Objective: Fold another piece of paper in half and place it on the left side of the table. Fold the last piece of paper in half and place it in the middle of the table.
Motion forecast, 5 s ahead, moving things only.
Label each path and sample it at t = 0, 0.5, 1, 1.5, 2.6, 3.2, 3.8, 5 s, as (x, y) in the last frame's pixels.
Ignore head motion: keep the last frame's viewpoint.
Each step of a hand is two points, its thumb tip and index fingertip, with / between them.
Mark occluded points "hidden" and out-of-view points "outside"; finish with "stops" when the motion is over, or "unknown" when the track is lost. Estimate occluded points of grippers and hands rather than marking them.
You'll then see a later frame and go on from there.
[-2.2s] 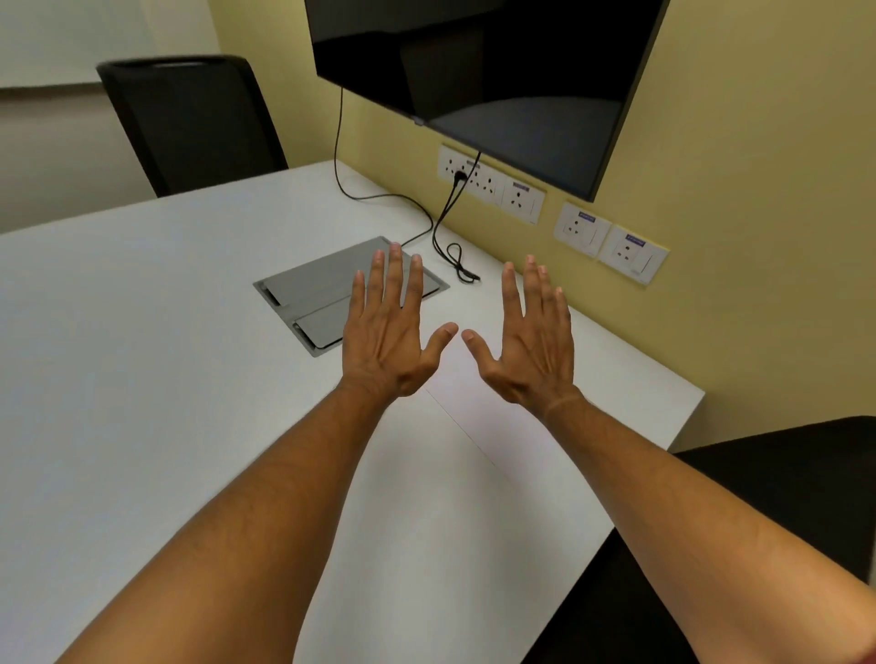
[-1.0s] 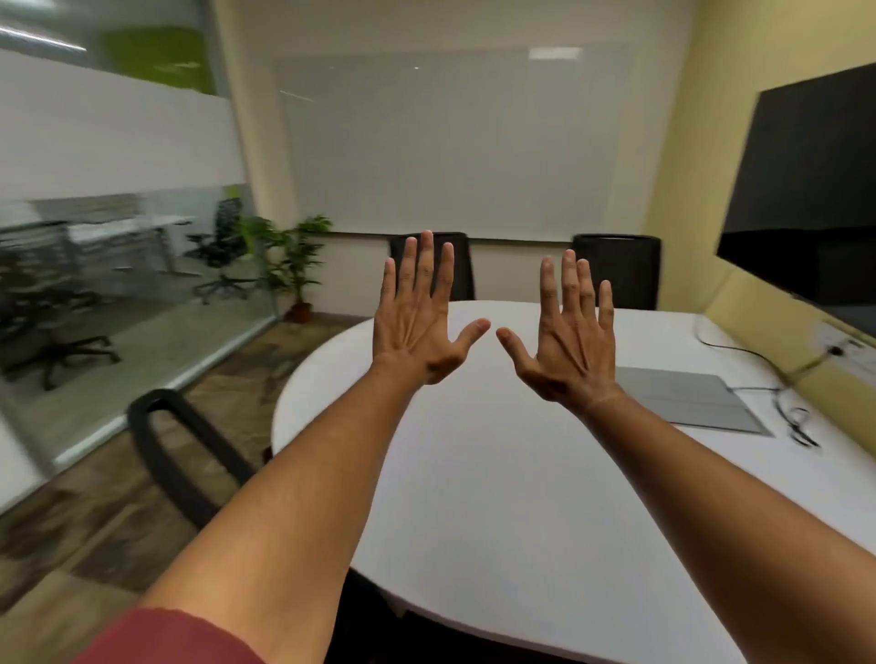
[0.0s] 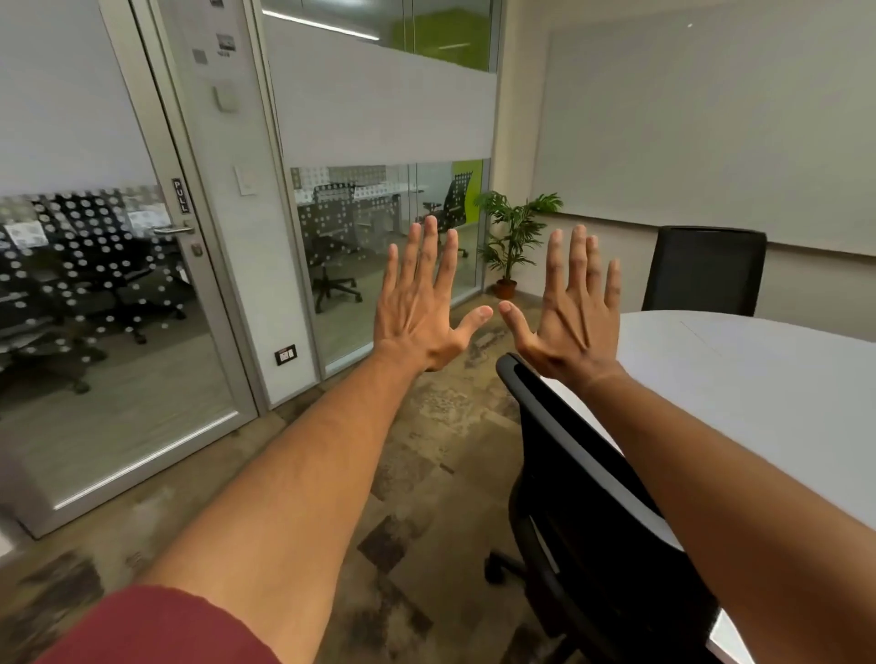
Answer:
left hand: (488, 304)/(445, 228) (460, 246)/(430, 193) (456, 219)/(438, 181) (466, 205)/(460, 173) (595, 209)/(608, 186) (649, 245)/(673, 224) (662, 308)/(694, 297) (648, 356)/(663, 354)
right hand: (504, 300)/(561, 233) (468, 246)/(508, 203) (464, 222)/(494, 190) (475, 207)/(502, 182) (598, 213)/(628, 196) (644, 249)/(674, 237) (662, 309)/(692, 308) (635, 374)/(643, 389)

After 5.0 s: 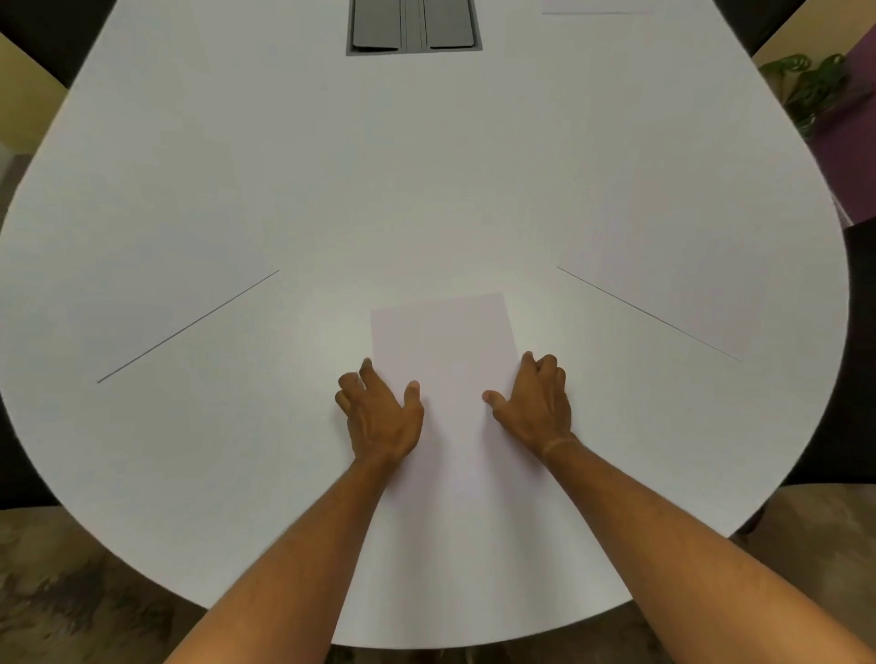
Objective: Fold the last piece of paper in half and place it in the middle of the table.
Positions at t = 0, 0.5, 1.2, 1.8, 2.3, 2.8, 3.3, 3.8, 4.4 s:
white sheet of paper: (449, 400) (450, 402) (456, 392) (412, 379) (127, 520) outside hidden outside outside
left hand: (411, 383)/(362, 362) (390, 381)/(366, 370) (380, 381)/(380, 381) (320, 380)/(311, 378) outside outside unknown
right hand: (488, 390)/(527, 364) (487, 389)/(526, 360) (523, 364)/(531, 352) (488, 325)/(489, 325) (256, 371)/(261, 369) outside outside outside outside

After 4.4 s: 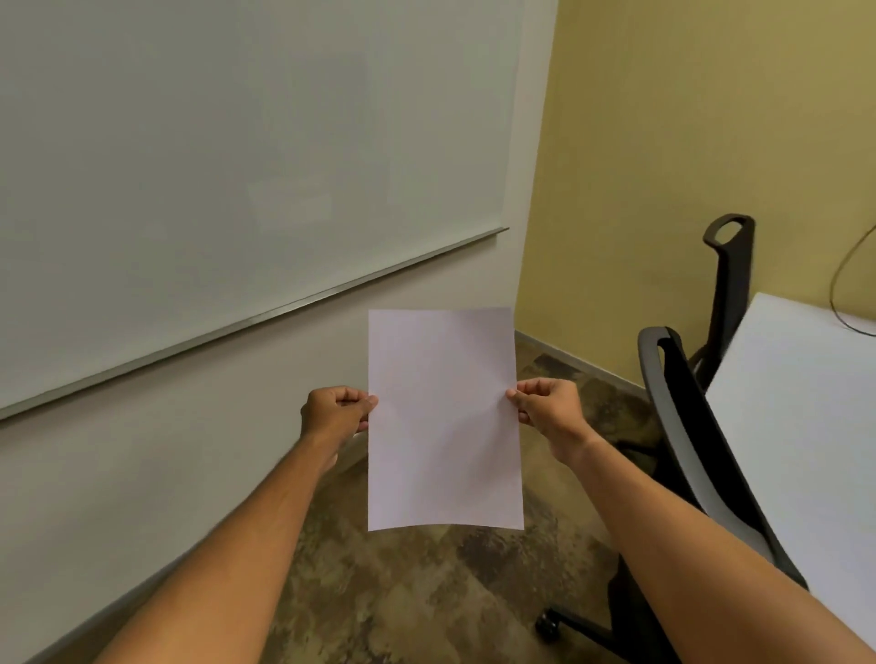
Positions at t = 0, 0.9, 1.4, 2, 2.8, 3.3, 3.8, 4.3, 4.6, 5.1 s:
white sheet of paper: (443, 418) (538, 286) (622, 264) (733, 270) outside (874, 320) (846, 356) (837, 365) stops
left hand: (373, 399)/(367, 400) (504, 263)/(502, 263) (596, 241)/(595, 241) (718, 245)/(715, 246) (867, 262)/(863, 265) outside (864, 340)/(860, 339) (855, 350)/(852, 349) stops
right hand: (509, 393)/(510, 398) (586, 284)/(586, 287) (667, 269)/(666, 272) (776, 280)/(778, 284) outside outside (868, 371)/(870, 376) (861, 381)/(858, 383) stops

